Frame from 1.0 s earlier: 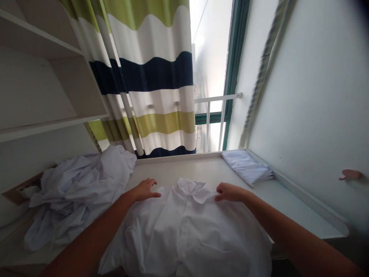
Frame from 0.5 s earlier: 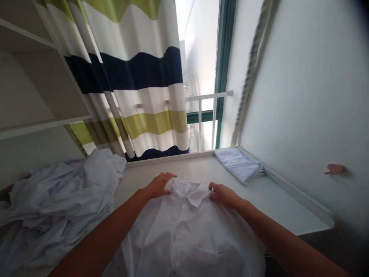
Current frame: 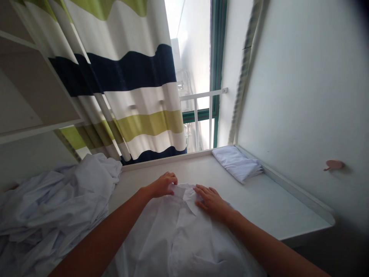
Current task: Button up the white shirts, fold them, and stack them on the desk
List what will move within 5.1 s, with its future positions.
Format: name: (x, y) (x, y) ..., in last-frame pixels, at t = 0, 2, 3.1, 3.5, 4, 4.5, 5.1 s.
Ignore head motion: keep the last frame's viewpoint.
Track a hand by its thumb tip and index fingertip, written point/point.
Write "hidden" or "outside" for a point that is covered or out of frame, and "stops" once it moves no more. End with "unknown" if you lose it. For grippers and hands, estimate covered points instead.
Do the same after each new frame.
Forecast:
white long-sleeved collared shirt: (178, 242) (177, 249) (181, 228) (181, 206) (180, 200) (180, 196) (179, 194)
left hand: (174, 193)/(175, 186) (171, 187)/(165, 193) (147, 167)/(143, 172) (147, 158)/(144, 163) (153, 166)/(150, 168) (162, 161)/(159, 162) (161, 160)/(158, 162)
right hand: (197, 201)/(193, 189) (199, 199)/(197, 181) (210, 157)/(212, 161) (195, 148)/(199, 150) (191, 155)/(194, 155) (182, 157)/(183, 155) (181, 153)/(183, 154)

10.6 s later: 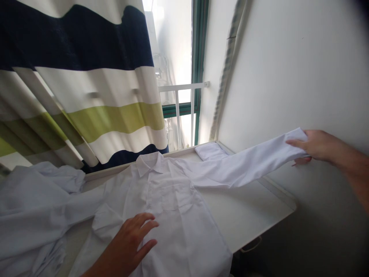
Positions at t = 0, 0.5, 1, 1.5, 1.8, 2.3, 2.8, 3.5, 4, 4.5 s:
white long-sleeved collared shirt: hidden (151, 223) (149, 228) (140, 227) (145, 225) (150, 220) (149, 217) (152, 216) stops
left hand: (152, 240)/(159, 226) (221, 196)/(213, 180) (187, 203)/(184, 187) (85, 223)/(92, 219) (102, 198)/(100, 193) (112, 187)/(110, 187) (112, 174)/(112, 176) (121, 183)/(119, 180) (131, 196)/(131, 184) (136, 196)/(134, 185)

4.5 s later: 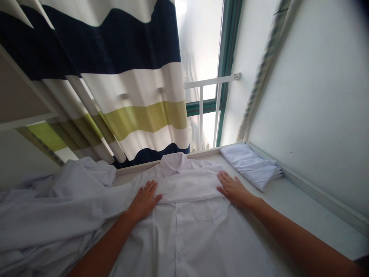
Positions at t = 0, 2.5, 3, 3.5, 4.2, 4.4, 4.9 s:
white long-sleeved collared shirt: (179, 217) (177, 223) (183, 220) (177, 223) stops
left hand: (161, 195)/(158, 183) (8, 159)/(21, 161) (229, 161)/(223, 159) (166, 205)/(171, 192) (145, 207)/(142, 202) (138, 204)/(139, 202) (129, 211)/(126, 215)
right hand: (218, 186)/(216, 175) (223, 186)/(220, 183) (237, 173)/(232, 171) (228, 176)/(225, 175) (234, 176)/(228, 175) (232, 177)/(227, 177) (228, 182)/(224, 186)

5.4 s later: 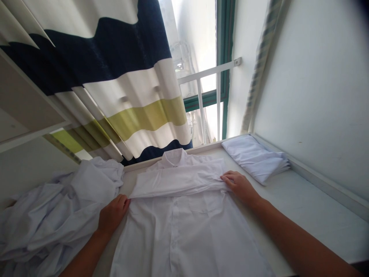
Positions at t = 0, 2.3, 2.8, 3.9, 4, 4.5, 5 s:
white long-sleeved collared shirt: (175, 212) (181, 219) (181, 221) (191, 234) (188, 237) (188, 232) (194, 241)
left hand: (129, 201)/(126, 206) outside outside outside outside outside outside
right hand: (223, 177)/(220, 181) outside outside outside outside outside outside

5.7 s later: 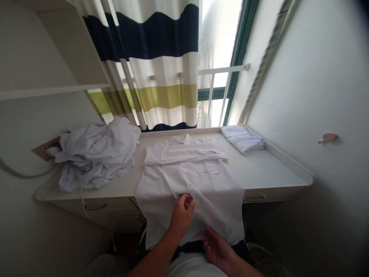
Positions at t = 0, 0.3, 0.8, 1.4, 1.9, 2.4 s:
left hand: (196, 201)/(195, 198) (195, 200)/(194, 203) (187, 209)/(187, 217) (180, 228)/(178, 229) (186, 225)/(187, 230) (157, 223)/(154, 223)
right hand: (206, 227)/(206, 234) (207, 233)/(207, 238) (206, 234)/(204, 237) (209, 228)/(208, 234) (207, 227)/(204, 237) (233, 221)/(234, 230)

